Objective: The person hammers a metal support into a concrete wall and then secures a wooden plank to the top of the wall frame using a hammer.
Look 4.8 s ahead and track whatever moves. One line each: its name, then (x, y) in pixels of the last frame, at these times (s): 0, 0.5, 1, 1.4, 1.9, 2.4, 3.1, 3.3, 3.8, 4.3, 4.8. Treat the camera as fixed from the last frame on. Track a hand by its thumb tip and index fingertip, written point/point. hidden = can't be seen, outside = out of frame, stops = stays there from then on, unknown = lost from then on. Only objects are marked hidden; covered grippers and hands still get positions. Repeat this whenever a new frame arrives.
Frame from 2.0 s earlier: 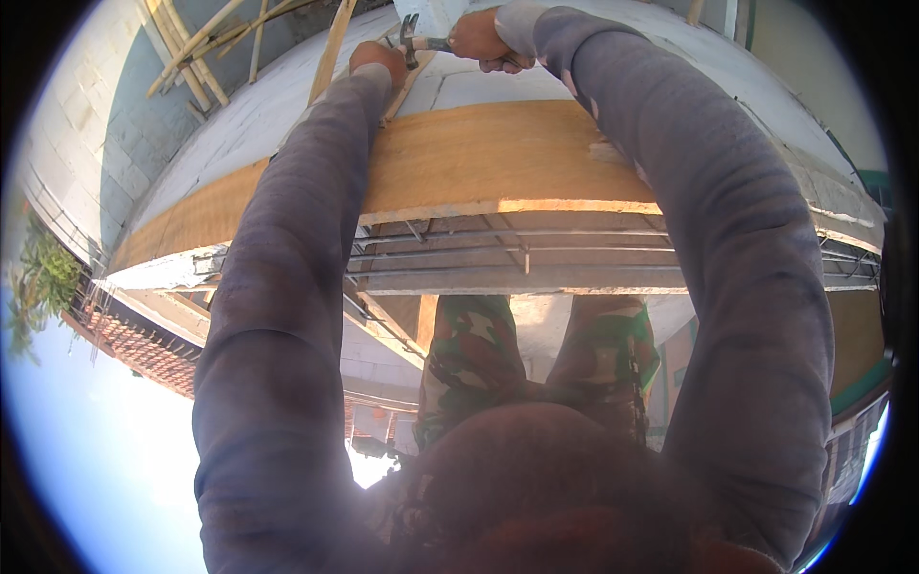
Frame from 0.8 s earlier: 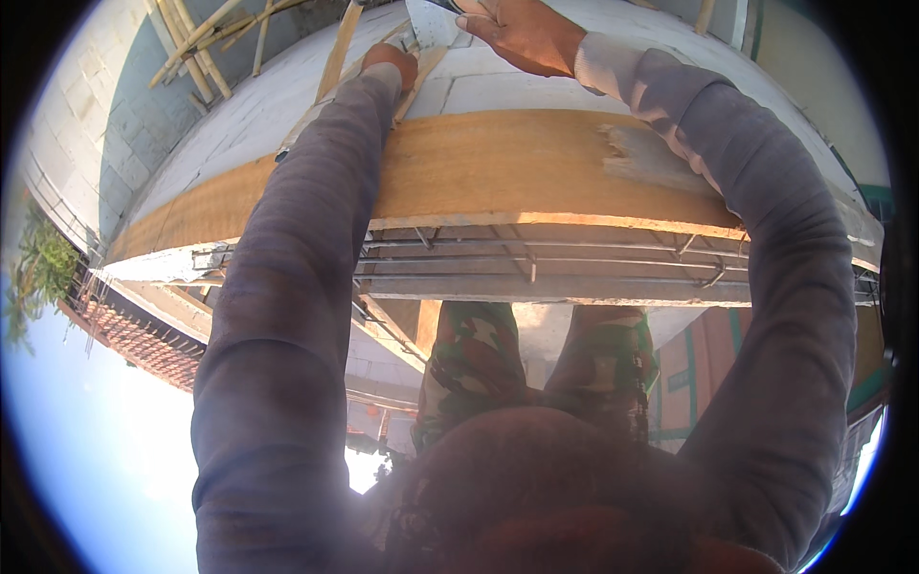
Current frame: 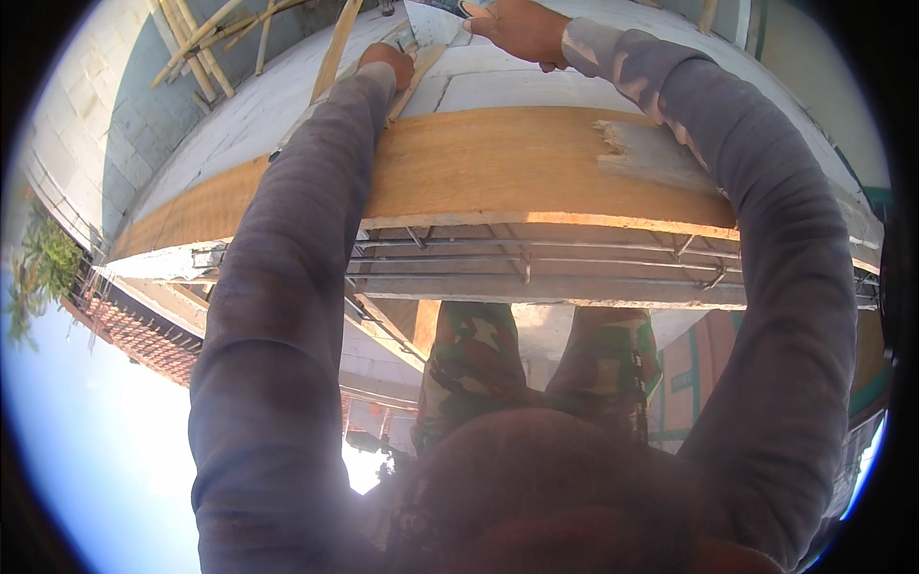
claw hammer: (444, 6) (454, 42) outside outside (481, 36) (473, 43) (442, 2) (456, 29) outside outside outside
left hand: (416, 54)/(392, 66) (409, 77)/(404, 78) (411, 98)/(404, 107) (405, 108)/(401, 109) (435, 106)/(434, 100) (441, 93)/(437, 83) (420, 106)/(423, 106) (417, 106)/(417, 106) stops
right hand: (469, 20)/(498, 38) (482, 53)/(515, 60) (479, 23)/(497, 25) (480, 25)/(507, 40) (488, 44)/(487, 47) (483, 49)/(478, 51) (495, 37)/(515, 36) (495, 50)/(517, 48) (478, 28)/(513, 43) outside/(494, 9) outside/(504, 23)

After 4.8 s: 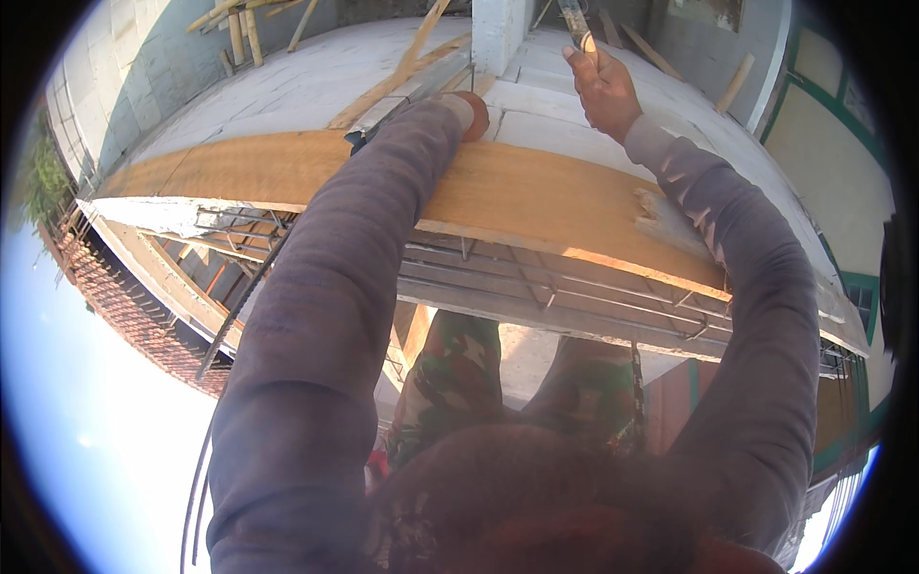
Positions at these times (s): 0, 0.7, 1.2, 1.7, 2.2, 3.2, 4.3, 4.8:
claw hammer: (574, 20) (516, 39) (574, 17) (555, 34) (515, 67) (562, 30) (570, 30) (819, 251)
right hand: (557, 52)/(577, 80) (536, 80)/(562, 104) (562, 30)/(575, 60) (548, 69)/(570, 94) (541, 95)/(567, 108) (558, 61)/(564, 73) (597, 74)/(616, 88) (776, 286)/(769, 314)

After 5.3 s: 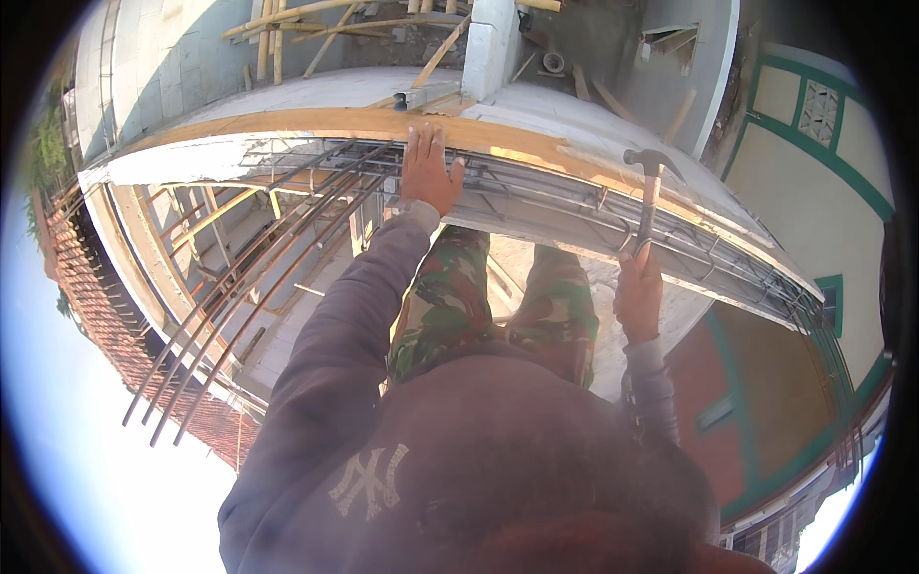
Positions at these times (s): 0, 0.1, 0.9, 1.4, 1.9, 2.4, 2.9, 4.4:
claw hammer: (648, 212) (631, 200) (469, 100) (524, 126) (676, 210) (645, 218) (652, 242) (635, 253)
left hand: (459, 161)/(437, 129) (464, 171)/(437, 133) (482, 181)/(444, 137) (473, 209)/(451, 168) (416, 309)/(424, 295) outside outside (456, 236)/(444, 209)
right hand: (627, 255)/(627, 257) (620, 249)/(623, 240) (478, 106)/(474, 107) (540, 151)/(539, 126) (680, 241)/(691, 241) (659, 253)/(664, 237) (654, 272)/(663, 264) (636, 293)/(638, 298)

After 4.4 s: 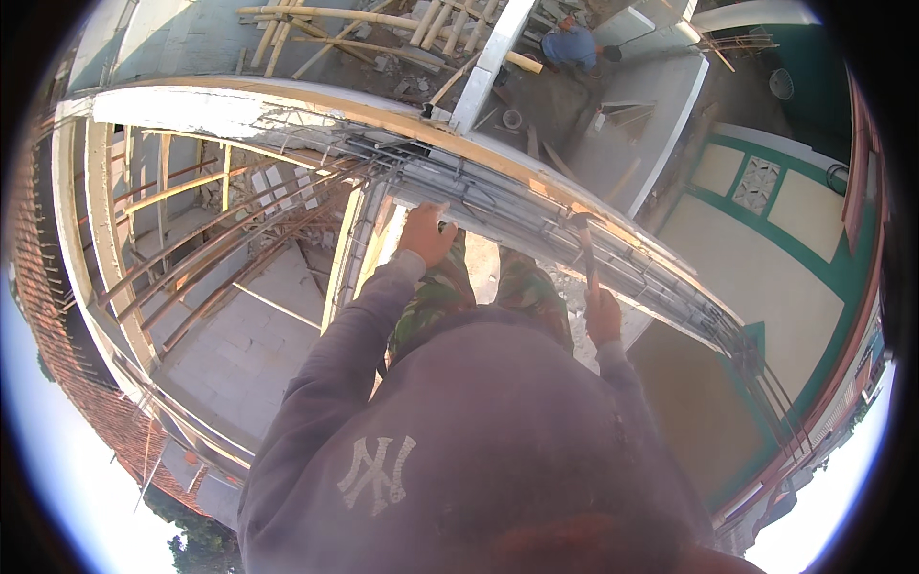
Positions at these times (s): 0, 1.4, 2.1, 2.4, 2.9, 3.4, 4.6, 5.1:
claw hammer: (589, 261) (610, 243) (554, 240) (541, 233) (536, 228) (530, 228) (517, 221) (530, 232)
left hand: (454, 225)/(444, 204) (394, 321)/(396, 313) (389, 321)/(393, 318) (361, 308)/(363, 307) (370, 288)/(370, 283) (376, 280)/(376, 273) (370, 281)/(375, 270) (354, 270)/(360, 266)
right hand: (589, 291)/(588, 298) (613, 270)/(619, 267) (558, 266)/(567, 255) (549, 262)/(546, 240) (545, 250)/(547, 238) (534, 249)/(537, 240) (519, 240)/(527, 233) (524, 245)/(533, 236)

